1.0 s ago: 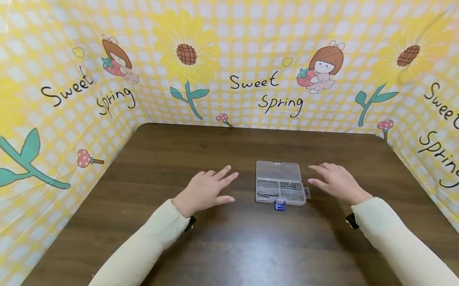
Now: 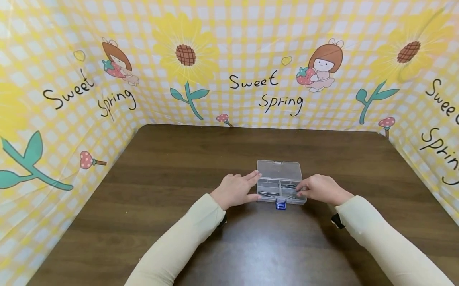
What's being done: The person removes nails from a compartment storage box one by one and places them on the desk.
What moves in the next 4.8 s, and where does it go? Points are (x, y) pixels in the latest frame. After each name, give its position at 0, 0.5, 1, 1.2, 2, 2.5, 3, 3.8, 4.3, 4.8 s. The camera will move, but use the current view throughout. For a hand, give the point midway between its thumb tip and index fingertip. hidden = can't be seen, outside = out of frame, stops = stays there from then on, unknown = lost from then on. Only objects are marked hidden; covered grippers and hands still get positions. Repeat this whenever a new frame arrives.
right hand: (288, 194) (288, 197) (286, 196) (286, 196) (307, 176) (316, 171) (315, 174) (312, 181) stops

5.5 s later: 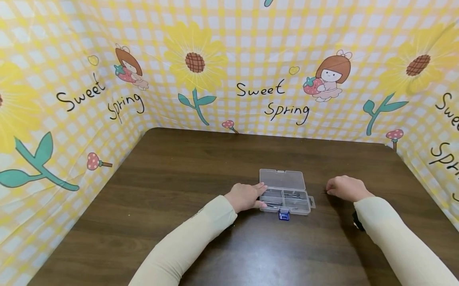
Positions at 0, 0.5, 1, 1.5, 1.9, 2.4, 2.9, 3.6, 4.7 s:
right hand: (319, 193) (313, 190) (302, 191) (296, 198) (290, 202) stops

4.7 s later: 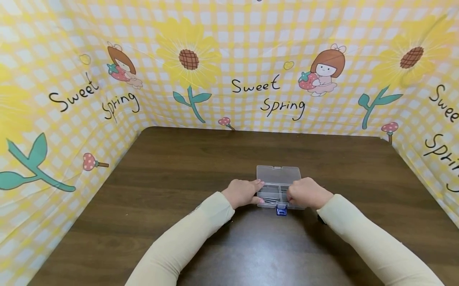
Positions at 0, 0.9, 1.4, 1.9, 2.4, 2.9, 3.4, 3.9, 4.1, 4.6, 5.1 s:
thin metal nail: hidden hidden hidden hidden hidden hidden hidden hidden hidden (297, 193) (307, 193)
right hand: (287, 198) (285, 199) (287, 198) (288, 198) (292, 199) (292, 197) (292, 196) (292, 198) (291, 198) (293, 194) (301, 193)

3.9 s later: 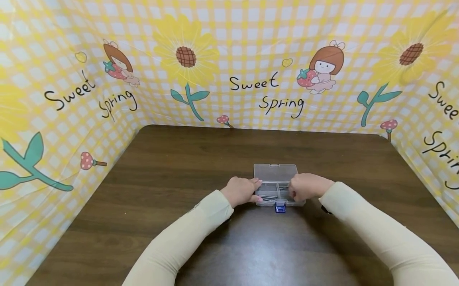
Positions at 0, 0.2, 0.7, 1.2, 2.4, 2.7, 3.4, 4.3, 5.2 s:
thin metal nail: hidden hidden (295, 191) (305, 191) (323, 185) stops
right hand: (290, 196) (289, 196) (291, 193) (300, 192) (322, 187) (321, 188) stops

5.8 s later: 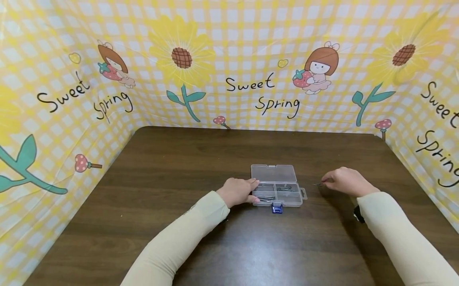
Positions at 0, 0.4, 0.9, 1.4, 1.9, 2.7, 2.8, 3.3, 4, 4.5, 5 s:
right hand: (314, 183) (308, 185) (293, 188) (281, 193) (276, 200) (278, 199) (279, 199) (282, 198) (283, 196) (282, 196) (287, 192)

